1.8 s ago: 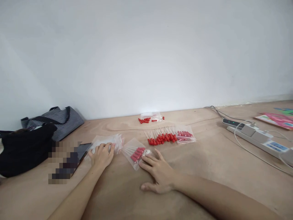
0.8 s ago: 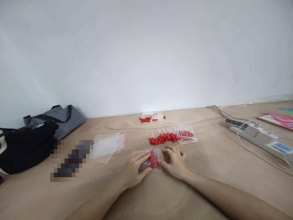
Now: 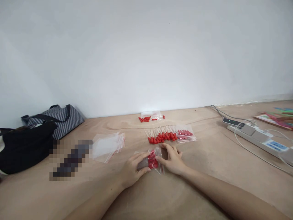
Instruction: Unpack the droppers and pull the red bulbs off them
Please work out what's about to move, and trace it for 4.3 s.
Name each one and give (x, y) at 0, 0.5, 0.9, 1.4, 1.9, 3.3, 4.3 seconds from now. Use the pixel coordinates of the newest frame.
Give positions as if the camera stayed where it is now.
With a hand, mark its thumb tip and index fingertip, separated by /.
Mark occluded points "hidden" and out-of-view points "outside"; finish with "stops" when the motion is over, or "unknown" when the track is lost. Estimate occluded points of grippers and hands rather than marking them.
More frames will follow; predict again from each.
left hand: (149, 170)/(151, 154) (148, 166)/(152, 154) (153, 156)/(160, 153) (156, 157)/(158, 160) (153, 155)/(154, 159) (147, 171)/(150, 153) (147, 171)/(149, 154)
right hand: (156, 158)/(159, 147) (159, 158)/(160, 146) (156, 160)/(160, 147) (154, 164)/(159, 150) (159, 158)/(155, 159) (159, 162)/(156, 164) (152, 171)/(150, 157)

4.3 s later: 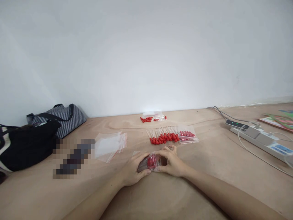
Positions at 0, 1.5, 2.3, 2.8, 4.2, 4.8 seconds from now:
clear zip bag: (147, 163) (147, 164) (143, 167) (144, 166) (147, 164) (147, 165)
bunch of red-bulb droppers: (151, 163) (173, 149) (146, 147) (146, 140) stops
bunch of red-bulb droppers: hidden (147, 159) (146, 159) (146, 159) (149, 159) (153, 164)
left hand: (149, 171)/(151, 155) (146, 172)/(148, 155) (147, 140)/(147, 142) (147, 132)/(146, 133) (147, 168)/(150, 154) (148, 171)/(151, 155)
right hand: (154, 171)/(152, 157) (176, 151)/(173, 147) (154, 163)/(152, 151) (159, 161)/(158, 160) (157, 162)/(148, 158) (156, 169)/(155, 165)

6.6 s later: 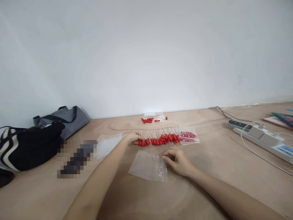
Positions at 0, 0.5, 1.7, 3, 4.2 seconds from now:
clear zip bag: (148, 167) (147, 167) (148, 169) (119, 146) (115, 149)
clear zip bag: (189, 136) (189, 136) (189, 136) (187, 136) (149, 166)
right hand: (164, 157)/(162, 160) (166, 163)/(158, 159) (168, 169)/(156, 170) (187, 136)/(183, 135) (165, 168)/(160, 174)

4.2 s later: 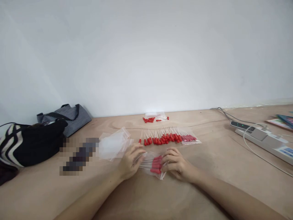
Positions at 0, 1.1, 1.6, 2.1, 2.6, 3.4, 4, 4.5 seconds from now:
clear zip bag: (151, 164) (156, 160) (155, 161) (154, 162) stops
left hand: (142, 156)/(145, 153) (157, 164)/(158, 153) (157, 158)/(164, 157) (161, 162)/(160, 162) (157, 159)/(159, 160) (155, 165)/(159, 158) (153, 173)/(156, 154) (151, 168)/(153, 151)
right hand: (166, 167)/(162, 173) (164, 161)/(164, 166) (159, 161)/(164, 167) (158, 161)/(164, 168) (165, 159)/(157, 155) (165, 164)/(163, 165) (165, 166)/(166, 170) (160, 170)/(158, 159)

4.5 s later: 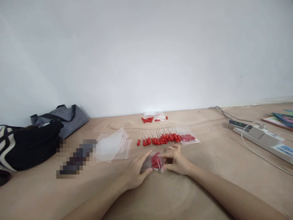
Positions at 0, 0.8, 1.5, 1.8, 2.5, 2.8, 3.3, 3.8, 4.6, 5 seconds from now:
bunch of red-bulb droppers: hidden (155, 165) (169, 160) (179, 151) (154, 135) (154, 134) hidden hidden hidden hidden
red-bulb glass dropper: hidden hidden hidden hidden hidden hidden (149, 131) (149, 131) (139, 127) (136, 136)
left hand: (150, 169)/(152, 152) (151, 170)/(154, 156) (150, 169)/(154, 155) (149, 169)/(152, 156) (147, 169)/(149, 157) (146, 169)/(148, 156) (148, 170)/(151, 157) (137, 137)/(139, 135) (137, 128)/(135, 125) (138, 137)/(137, 139)
right hand: (160, 171)/(158, 160) (158, 170)/(162, 165) (170, 166)/(169, 161) (181, 156)/(180, 154) (153, 137)/(153, 137) (149, 136)/(153, 136) (167, 154)/(166, 157) (162, 162)/(162, 162) stops

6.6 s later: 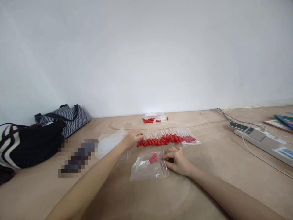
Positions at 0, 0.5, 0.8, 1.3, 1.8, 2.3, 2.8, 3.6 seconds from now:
clear zip bag: (149, 167) (152, 166) (153, 166) (153, 168) (154, 169) (152, 169) (135, 156) (116, 147)
bunch of red-bulb droppers: (151, 160) (151, 161) (152, 162) (156, 165) (162, 163) (170, 162) (177, 152) (152, 139)
left hand: (141, 138)/(144, 140) (149, 168)/(153, 158) (148, 169)/(153, 160) (151, 172)/(152, 160) (150, 171)/(152, 159) (148, 171)/(150, 157) (134, 156)/(129, 152) (125, 151)/(122, 143)
right hand: (163, 163)/(162, 163) (164, 164)/(157, 159) (160, 165)/(159, 161) (159, 168)/(163, 163) (165, 170)/(167, 164) (172, 168)/(171, 161) (179, 154)/(179, 152) (150, 138)/(151, 141)

